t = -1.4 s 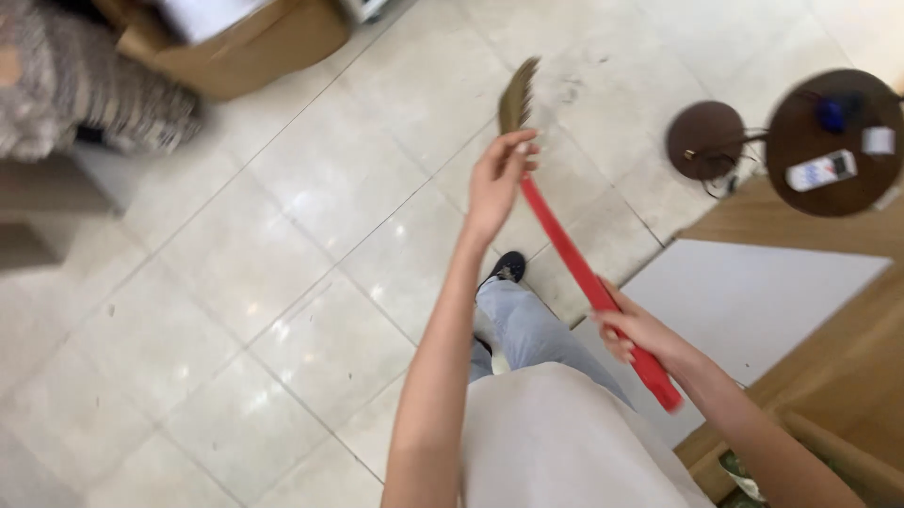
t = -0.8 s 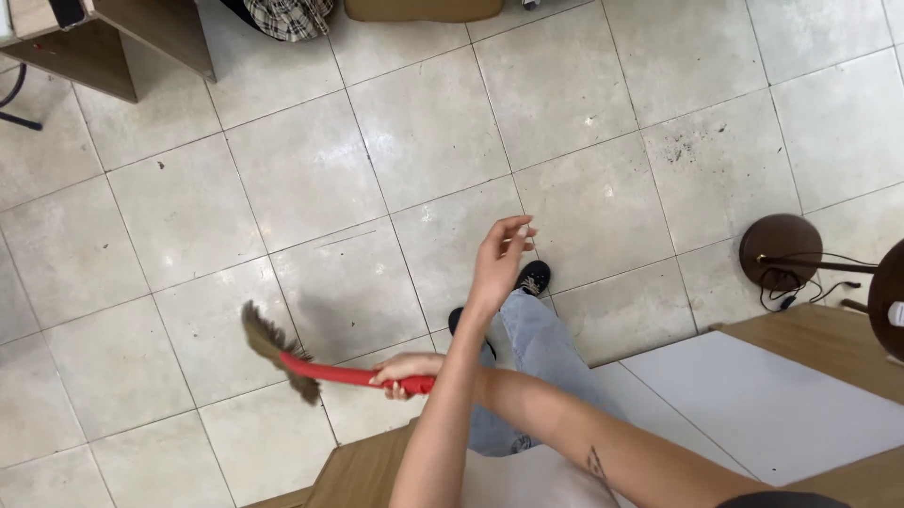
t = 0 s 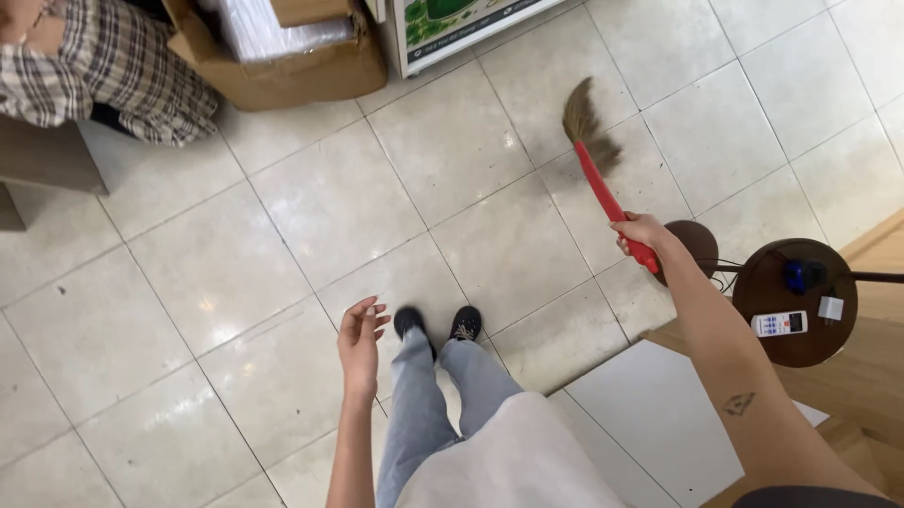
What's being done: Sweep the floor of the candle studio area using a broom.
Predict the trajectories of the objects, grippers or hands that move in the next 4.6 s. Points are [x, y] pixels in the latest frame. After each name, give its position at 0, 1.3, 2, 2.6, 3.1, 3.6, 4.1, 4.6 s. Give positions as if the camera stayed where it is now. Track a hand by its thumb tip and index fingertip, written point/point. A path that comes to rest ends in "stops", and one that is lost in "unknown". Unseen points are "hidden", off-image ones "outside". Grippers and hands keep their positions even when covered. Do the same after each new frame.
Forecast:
grass broom with red handle: [599, 188] [682, 64] [618, 9] outside outside [483, 234] [662, 80] outside
left hand: [369, 313]/[374, 303] [462, 129]/[462, 129] [554, 17]/[557, 18] [526, 11]/[525, 16] outside outside outside outside
right hand: [611, 226]/[612, 223] [701, 101]/[696, 107] [644, 46]/[628, 53] outside outside [446, 247]/[434, 251] [650, 66]/[651, 73] outside

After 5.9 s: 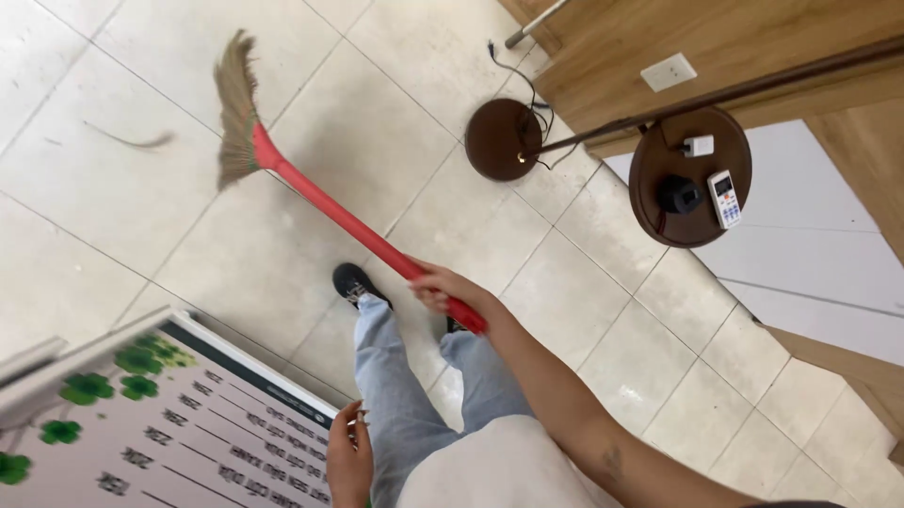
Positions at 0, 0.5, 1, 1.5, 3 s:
grass broom with red handle: [325, 205] [441, 184] [262, 50] outside outside
left hand: [361, 417]/[360, 403] [247, 366]/[250, 353] [222, 315]/[224, 305] [243, 208]/[242, 202] outside
right hand: [416, 292]/[402, 267] [452, 224]/[449, 215] [371, 147]/[372, 122] outside outside

